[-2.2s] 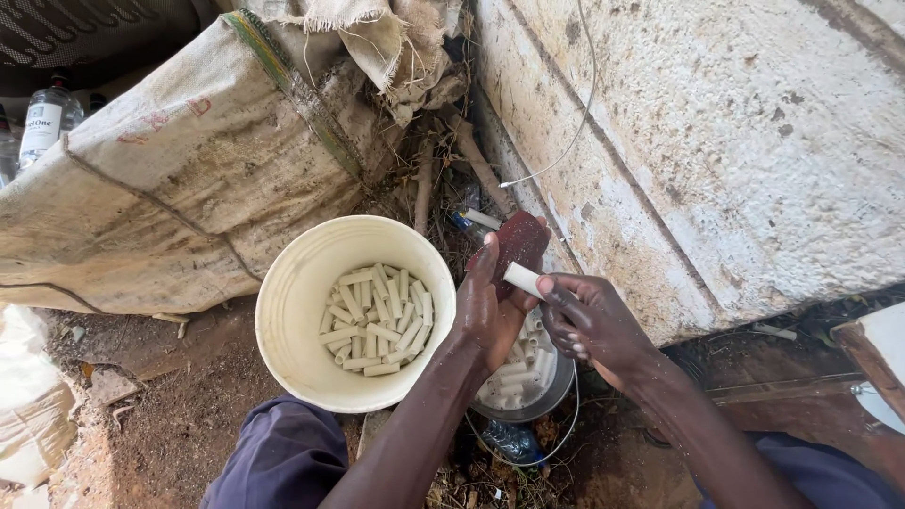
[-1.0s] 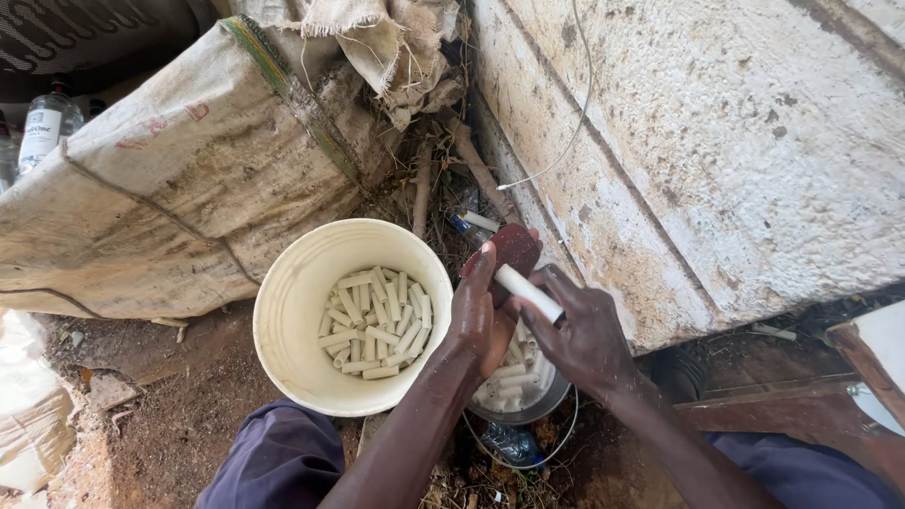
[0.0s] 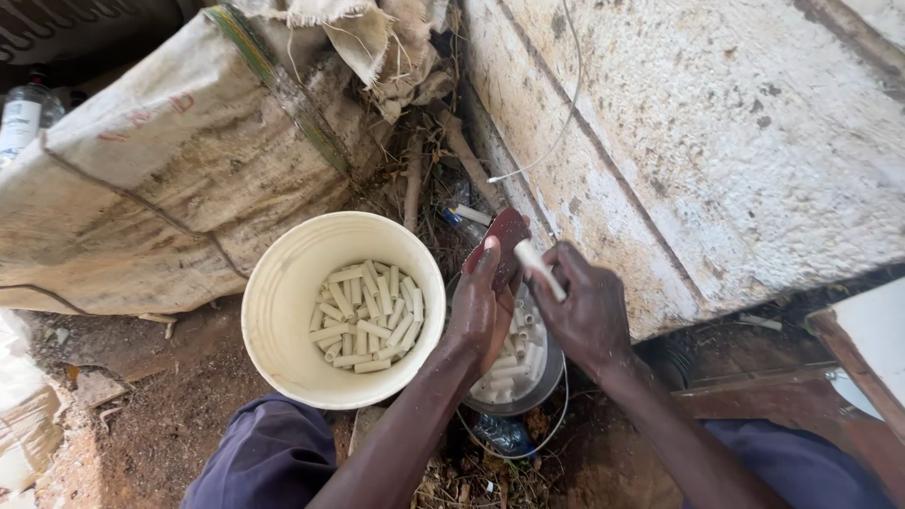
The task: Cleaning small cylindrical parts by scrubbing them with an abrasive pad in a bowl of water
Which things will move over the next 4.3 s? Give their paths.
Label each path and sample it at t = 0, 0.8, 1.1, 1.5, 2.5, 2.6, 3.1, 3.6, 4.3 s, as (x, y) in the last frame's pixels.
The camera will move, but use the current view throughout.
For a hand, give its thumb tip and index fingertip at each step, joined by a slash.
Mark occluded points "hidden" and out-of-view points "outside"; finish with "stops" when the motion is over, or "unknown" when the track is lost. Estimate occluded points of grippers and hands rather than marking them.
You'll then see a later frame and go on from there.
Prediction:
dark red abrasive pad: (505, 240) (508, 252) (504, 264) (516, 274) (512, 279) (508, 273) (523, 265) (527, 282) (531, 270)
small white cylindrical tube: (540, 270) (531, 258) (535, 285) (534, 293) (528, 302) (516, 323) (530, 304) (564, 256) (548, 275)
left hand: (492, 242)/(512, 233) (498, 255)/(521, 236) (516, 271)/(529, 253) (507, 257)/(537, 247) (489, 268)/(539, 257) (496, 274)/(515, 270) (512, 286)/(531, 275) (513, 283)/(526, 279) (535, 271)/(547, 263)
right hand: (532, 275)/(542, 273) (533, 263)/(541, 257) (534, 263)/(540, 272) (534, 266)/(533, 296) (532, 276)/(527, 303) (509, 289)/(523, 325) (524, 273)/(537, 302) (573, 234)/(569, 259) (555, 246)/(555, 241)

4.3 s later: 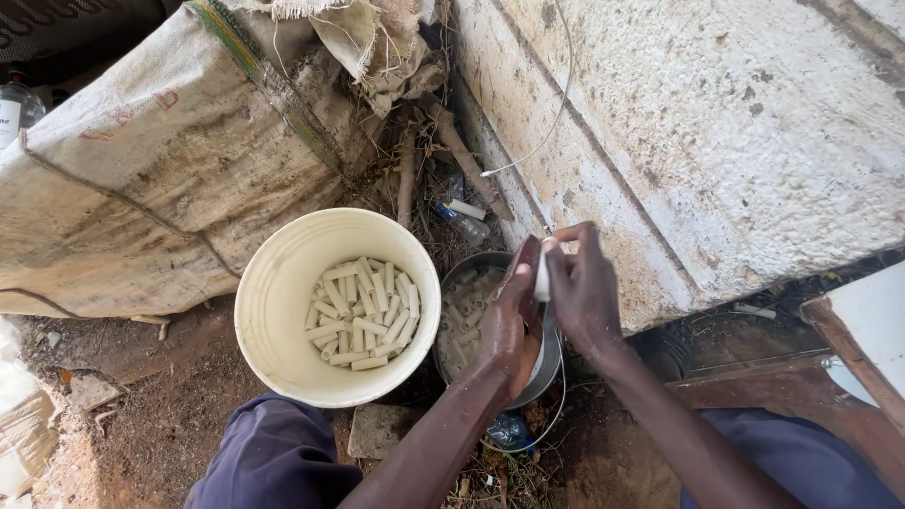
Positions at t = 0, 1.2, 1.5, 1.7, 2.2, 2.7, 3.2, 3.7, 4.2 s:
dark red abrasive pad: (526, 269) (523, 280) (518, 269) (520, 272) (535, 289) (539, 286) (527, 292) (521, 280) (519, 266)
small white cylindrical tube: (543, 273) (549, 246) (541, 271) (546, 268) (554, 262) (555, 259) (549, 263) (546, 265) (520, 315)
left hand: (529, 269)/(542, 261) (514, 264)/(533, 255) (503, 260)/(525, 256) (497, 272)/(521, 265) (523, 283)/(543, 282) (533, 268)/(556, 265) (493, 292)/(508, 289) (501, 286)/(515, 276) (517, 276)/(545, 278)
right hand: (549, 244)/(549, 239) (551, 241)/(553, 234) (554, 250)/(550, 238) (556, 249)/(543, 239) (566, 240)/(568, 239) (566, 239)/(567, 242) (557, 241)/(562, 239) (554, 242)/(553, 221) (565, 245)/(562, 239)

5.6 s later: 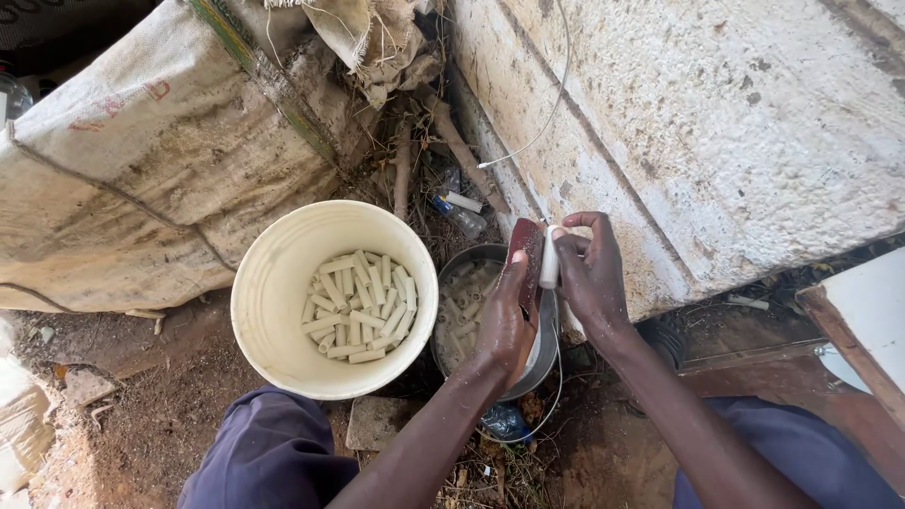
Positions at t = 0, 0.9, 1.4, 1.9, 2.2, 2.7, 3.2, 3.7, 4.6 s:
dark red abrasive pad: (526, 257) (514, 377) (526, 407) (526, 460) outside (477, 423) (500, 419) (524, 381) (538, 311)
small white cylindrical tube: (550, 257) (546, 386) (545, 430) (548, 445) (554, 470) (490, 484) (521, 450) (553, 417) (564, 310)
left hand: (526, 255)/(540, 239) (489, 396)/(488, 348) (509, 435)/(519, 401) (522, 484)/(528, 426) outside/(522, 453) (458, 454)/(460, 406) (479, 459)/(490, 417) (479, 404)/(507, 381) (521, 337)/(541, 327)
right hand: (562, 233)/(564, 222) (560, 351)/(544, 344) (559, 402)/(562, 397) (571, 425)/(559, 406) (570, 444)/(559, 444) (486, 460)/(490, 434) (513, 455)/(510, 437) (562, 401)/(568, 382) (569, 303)/(574, 301)

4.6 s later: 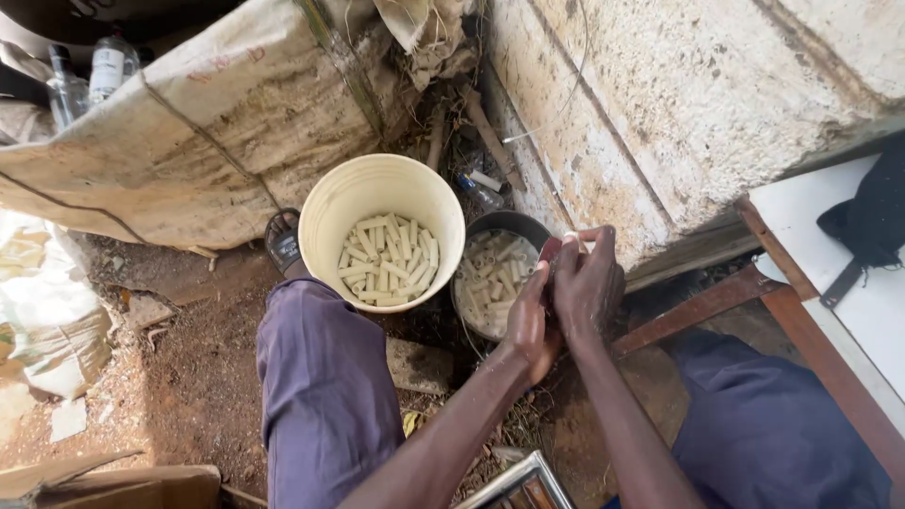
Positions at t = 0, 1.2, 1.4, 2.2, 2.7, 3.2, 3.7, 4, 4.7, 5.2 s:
dark red abrasive pad: (547, 259) (531, 259) (525, 248) (524, 242) (533, 243) (534, 253) (523, 263) (520, 261) (518, 257) (457, 252)
small white cylindrical tube: (570, 243) (531, 283) (529, 286) (553, 247) (547, 258) (541, 250) (531, 256) (529, 251) (564, 238) hidden
left hand: (532, 277)/(548, 275) (516, 265)/(522, 268) (515, 249)/(527, 251) (509, 235)/(527, 234) (519, 247)/(531, 243) (527, 243)/(526, 242) (514, 250)/(516, 255) (513, 248)/(520, 246) (495, 255)/(510, 248) (437, 234)/(450, 239)
right hand: (575, 236)/(578, 236) (545, 253)/(547, 252) (543, 258)/(538, 261) (569, 230)/(559, 218) (564, 236)/(562, 227) (549, 224)/(540, 220) (532, 225)/(530, 230) (537, 228)/(529, 221) (580, 220)/(574, 219) (505, 304)/(509, 298)

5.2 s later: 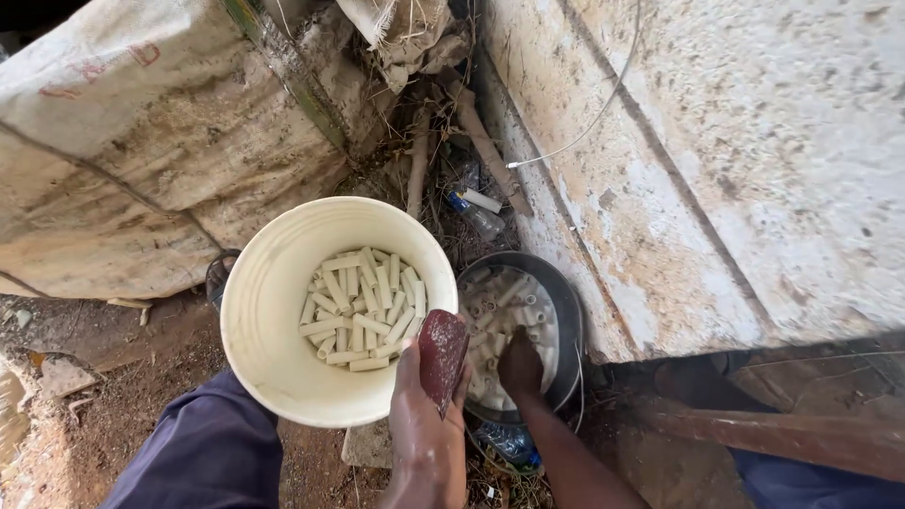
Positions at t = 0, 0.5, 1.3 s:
left hand: (412, 342)/(434, 328) (405, 347)/(428, 337) (498, 356)/(505, 364)
right hand: (505, 349)/(508, 341) (480, 347)/(467, 330) (520, 345)/(522, 354)

